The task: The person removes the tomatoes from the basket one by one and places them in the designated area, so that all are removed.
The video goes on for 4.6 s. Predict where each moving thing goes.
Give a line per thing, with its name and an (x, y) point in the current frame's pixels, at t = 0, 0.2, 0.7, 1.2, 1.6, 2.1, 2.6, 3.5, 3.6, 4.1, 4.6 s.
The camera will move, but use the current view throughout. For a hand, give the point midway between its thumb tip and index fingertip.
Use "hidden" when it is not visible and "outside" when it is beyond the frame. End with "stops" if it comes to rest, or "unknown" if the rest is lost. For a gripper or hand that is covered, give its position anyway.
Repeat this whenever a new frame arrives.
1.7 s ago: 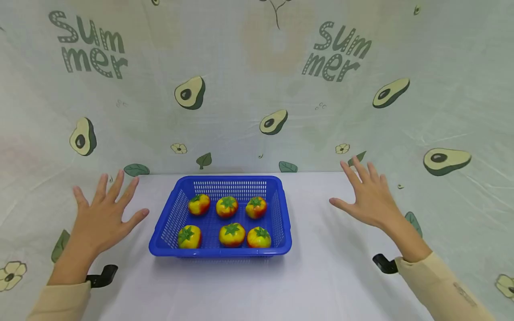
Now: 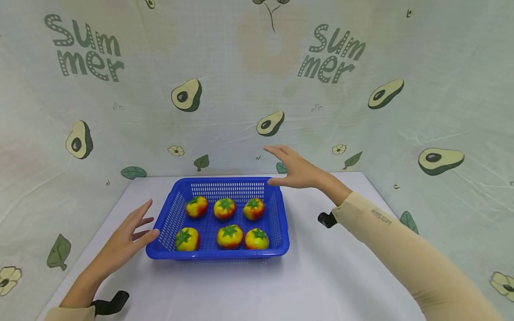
red and yellow tomato: (254, 210) (254, 210) (254, 210) (254, 210) (254, 210) (254, 210) (254, 210) (252, 211) (252, 211) (252, 210) (255, 199)
left hand: (153, 216) (154, 219) (157, 227) (160, 229) stops
right hand: (267, 166) (261, 168) (251, 177) (251, 187) (250, 194) (249, 202) (249, 208) (251, 216) (250, 217) (250, 216) (255, 203)

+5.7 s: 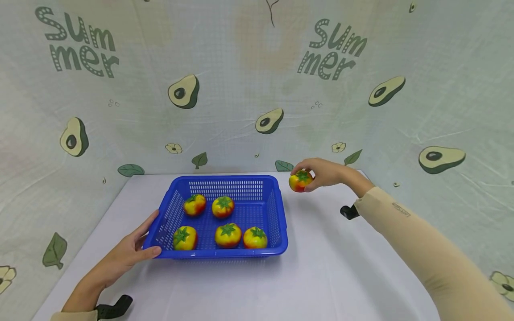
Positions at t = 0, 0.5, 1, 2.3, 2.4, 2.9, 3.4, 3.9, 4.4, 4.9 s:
red and yellow tomato: (300, 181) (305, 182) (302, 188) (298, 194) stops
right hand: (301, 183) (305, 184) (300, 189) (297, 195) (297, 195) (298, 194) (298, 193) (301, 189) (299, 184) (287, 179)

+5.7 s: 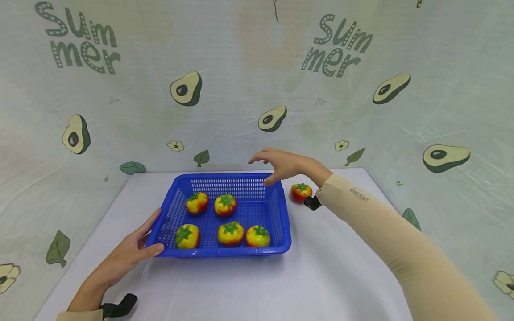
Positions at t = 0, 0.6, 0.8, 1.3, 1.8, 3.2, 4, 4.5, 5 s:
red and yellow tomato: (226, 206) (226, 206) (226, 206) (226, 206) (226, 206) (226, 206) (237, 194) (258, 182) (278, 174)
right hand: (257, 176) (239, 183) (235, 185) (227, 194) (222, 202) (221, 211) (233, 199) (254, 186) (274, 177)

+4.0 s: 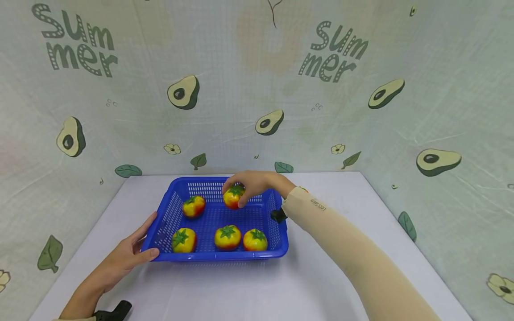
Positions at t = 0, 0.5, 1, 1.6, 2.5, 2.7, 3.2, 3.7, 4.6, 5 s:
red and yellow tomato: (234, 197) (256, 185) (276, 178) (290, 174) (311, 173) (314, 174) (319, 178) (325, 181) (329, 188) (327, 193)
right hand: (230, 202) (251, 189) (272, 180) (285, 175) (307, 173) (311, 174) (317, 178) (322, 181) (327, 189) (325, 192)

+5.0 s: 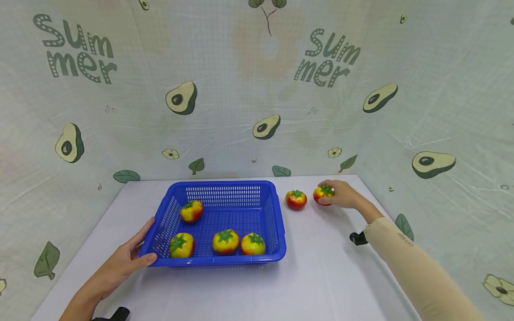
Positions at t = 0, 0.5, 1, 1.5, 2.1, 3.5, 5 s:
right hand: (322, 195) (321, 197) (320, 199) (319, 199) (319, 200) (320, 200) (288, 178)

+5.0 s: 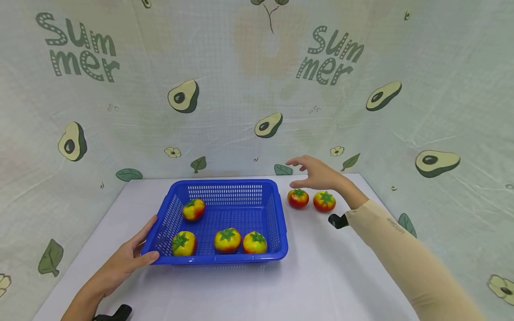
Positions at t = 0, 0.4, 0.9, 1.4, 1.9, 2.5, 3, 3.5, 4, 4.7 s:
right hand: (290, 177) (270, 172) (247, 174) (229, 180) (218, 189) (205, 200) (196, 205) (192, 213) (189, 218) (185, 221)

